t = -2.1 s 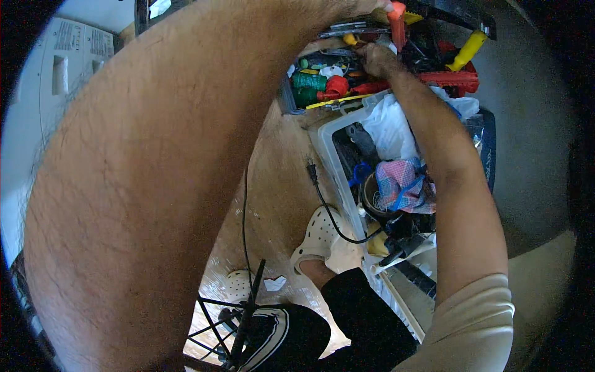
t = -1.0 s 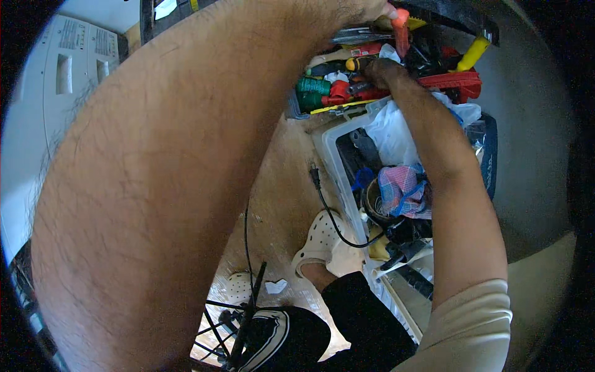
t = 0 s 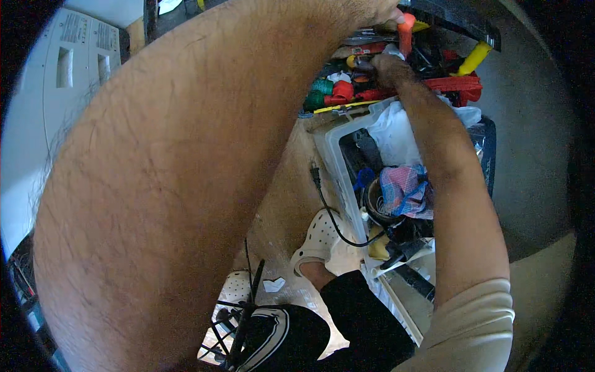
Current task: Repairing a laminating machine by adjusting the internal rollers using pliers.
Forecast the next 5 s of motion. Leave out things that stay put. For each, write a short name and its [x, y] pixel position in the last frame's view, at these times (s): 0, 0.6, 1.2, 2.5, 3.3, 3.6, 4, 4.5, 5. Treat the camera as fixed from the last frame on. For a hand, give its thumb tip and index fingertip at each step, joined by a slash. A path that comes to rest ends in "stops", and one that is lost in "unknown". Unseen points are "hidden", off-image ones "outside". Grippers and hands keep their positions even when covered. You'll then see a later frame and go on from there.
silver locking pliers: hidden [392, 55] [410, 75] [451, 343] outside outside outside outside outside
left hand: [394, 5]/outside [404, 5]/outside [426, 16]/outside [500, 208]/[394, 137] outside outside outside outside outside
right hand: [380, 79]/[379, 73] [396, 63]/[399, 60] [428, 60]/[428, 59] [484, 346]/[490, 332] outside outside outside outside outside

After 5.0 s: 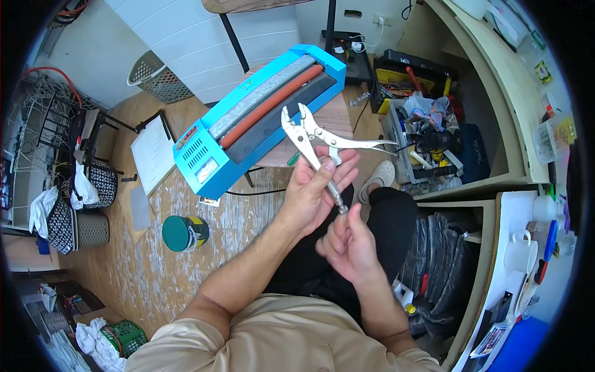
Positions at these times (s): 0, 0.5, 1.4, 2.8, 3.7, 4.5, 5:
silver locking pliers: [316, 141] [317, 154] [312, 141] [317, 115] [321, 110] [320, 104] [316, 106]
left hand: [332, 167]/[331, 152] [332, 171]/[330, 159] [321, 157]/[323, 146] [329, 126]/[327, 113] [320, 129]/[313, 113] [320, 134]/[315, 113] [314, 132]/[308, 111]
right hand: [342, 208]/[339, 215] [338, 211]/[336, 217] [357, 161]/[367, 146] [331, 155]/[334, 130] [332, 129]/[324, 124] [327, 112]/[320, 114] [316, 119]/[314, 119]

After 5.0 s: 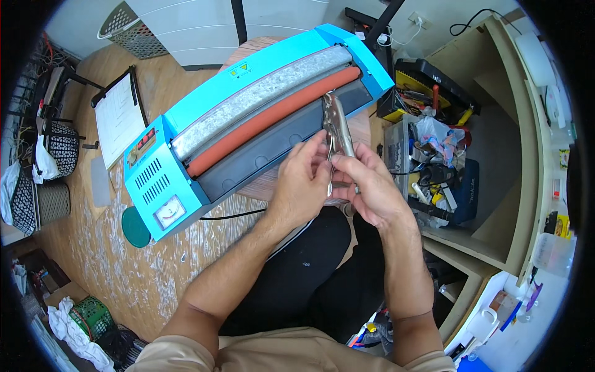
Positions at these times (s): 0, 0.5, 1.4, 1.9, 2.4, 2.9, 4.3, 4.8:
silver locking pliers: [338, 132] [333, 132] [354, 142] [365, 156] [341, 148] [357, 157] [345, 236] [328, 254]
left hand: [325, 167]/[322, 133] [298, 141]/[281, 88] [298, 132]/[281, 63] [320, 149]/[310, 137] [334, 160]/[337, 158] [349, 210]/[352, 193] [334, 292]/[342, 261] [322, 307]/[333, 274]
right hand: [337, 159]/[332, 153] [319, 165]/[317, 159] [338, 180]/[341, 176] [354, 177]/[356, 171] [341, 165]/[336, 165] [355, 182]/[344, 197] [351, 258]/[340, 282] [340, 276]/[330, 299]

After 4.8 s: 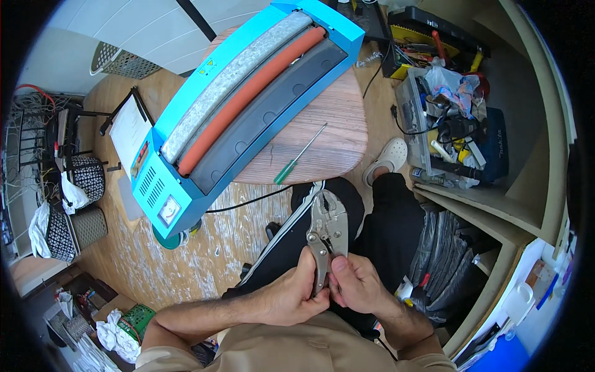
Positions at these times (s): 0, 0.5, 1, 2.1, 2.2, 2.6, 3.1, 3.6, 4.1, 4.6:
silver locking pliers: [326, 232] [333, 220] [339, 141] [330, 94] [328, 94] [326, 93] [323, 93] [323, 94] stops
left hand: [326, 290]/[334, 255] [332, 271]/[337, 252] [314, 183]/[320, 170] [277, 71]/[252, 53] [277, 70]/[251, 53] [270, 65]/[242, 49] [288, 117]/[283, 104] [293, 117]/[287, 100] [290, 116]/[286, 94] [290, 116]/[286, 93]
right hand: [337, 257]/[333, 282] [342, 245]/[333, 263] [351, 177]/[333, 176] [335, 130]/[332, 123] [333, 129]/[332, 124] [334, 126]/[336, 125] [329, 128]/[331, 127] [327, 129]/[330, 129] [334, 128]/[326, 120] [328, 134]/[319, 120]

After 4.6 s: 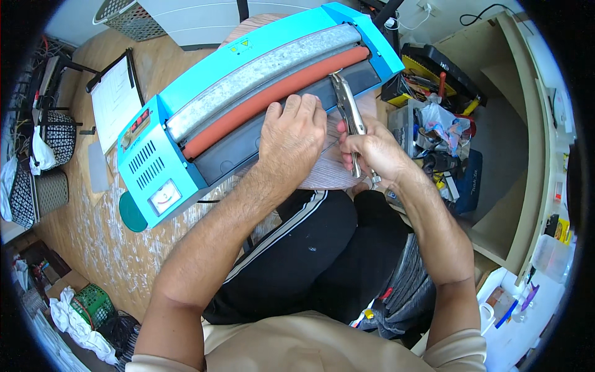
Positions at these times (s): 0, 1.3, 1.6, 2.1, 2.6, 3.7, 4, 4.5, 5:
silver locking pliers: [351, 113] [359, 107] [359, 107] [357, 108] [355, 108] [357, 108] [353, 111] [373, 149] [354, 154]
green-handled screwdriver: [330, 146] [330, 146] [330, 146] [330, 146] [330, 146] [330, 146] [330, 146] [330, 146] [297, 145]
left hand: [313, 121]/[315, 98] [319, 107]/[325, 78] [318, 109]/[324, 80] [318, 109]/[327, 78] [317, 109]/[324, 79] [322, 107]/[322, 85] [321, 111]/[323, 87] [323, 129]/[323, 113] [290, 169]/[287, 163]
right hand: [347, 148]/[338, 133] [357, 128]/[352, 126] [356, 128]/[353, 127] [354, 132]/[352, 130] [354, 133]/[351, 131] [359, 128]/[356, 135] [352, 136]/[347, 141] [365, 172]/[359, 166] [356, 176]/[364, 157]

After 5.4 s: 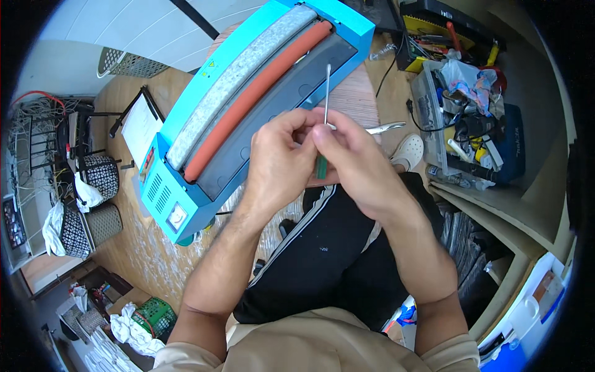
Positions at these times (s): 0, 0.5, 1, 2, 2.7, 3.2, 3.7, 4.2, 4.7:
green-handled screwdriver: [325, 126] [347, 76] [335, 68] [332, 82] [333, 59] [335, 67] [336, 74] [335, 59] [333, 54]
left hand: [312, 138]/[315, 134] [286, 90]/[281, 64] [301, 98]/[296, 75] [306, 104]/[301, 80] [305, 105]/[302, 80] unknown
right hand: [324, 137]/[313, 123] [353, 89]/[343, 86] [353, 70]/[345, 72] [340, 88]/[331, 85] [348, 61]/[341, 68] [347, 69]/[339, 72] [347, 78]/[338, 74] [348, 58]/[343, 63] [341, 51]/[339, 58]

